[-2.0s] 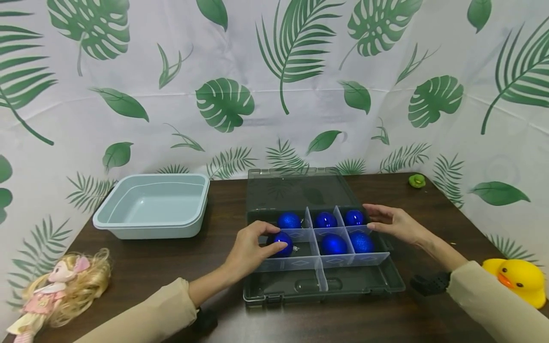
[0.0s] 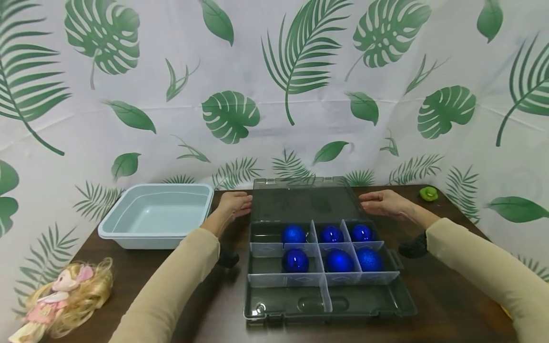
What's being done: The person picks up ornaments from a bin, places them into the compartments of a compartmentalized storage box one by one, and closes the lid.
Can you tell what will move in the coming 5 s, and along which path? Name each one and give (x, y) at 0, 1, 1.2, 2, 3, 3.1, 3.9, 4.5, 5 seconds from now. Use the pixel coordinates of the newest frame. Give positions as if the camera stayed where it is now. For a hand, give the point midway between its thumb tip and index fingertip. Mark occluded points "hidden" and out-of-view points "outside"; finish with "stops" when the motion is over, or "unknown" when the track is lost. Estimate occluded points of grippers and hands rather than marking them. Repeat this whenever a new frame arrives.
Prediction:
gray translucent compartment box with hinged lid: (321, 250) (319, 242) (320, 241) (318, 233) (317, 235) (316, 234) (316, 231) stops
left hand: (255, 196) (254, 183) (254, 182) (249, 189) (255, 230) stops
right hand: (364, 201) (371, 190) (374, 191) (382, 196) (377, 221) (377, 220) (374, 221) (373, 212) (290, 273)

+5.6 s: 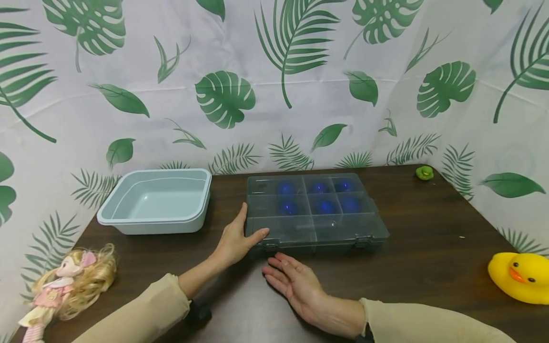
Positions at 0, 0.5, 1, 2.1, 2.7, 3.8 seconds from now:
right hand: (282, 257) (282, 258) (279, 259) (271, 252) (339, 259) (369, 252)

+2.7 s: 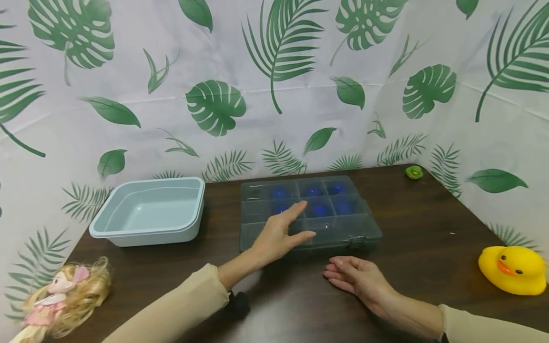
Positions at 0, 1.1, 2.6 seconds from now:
left hand: (311, 217) (347, 234) unknown
right hand: (334, 260) (363, 252) (363, 251)

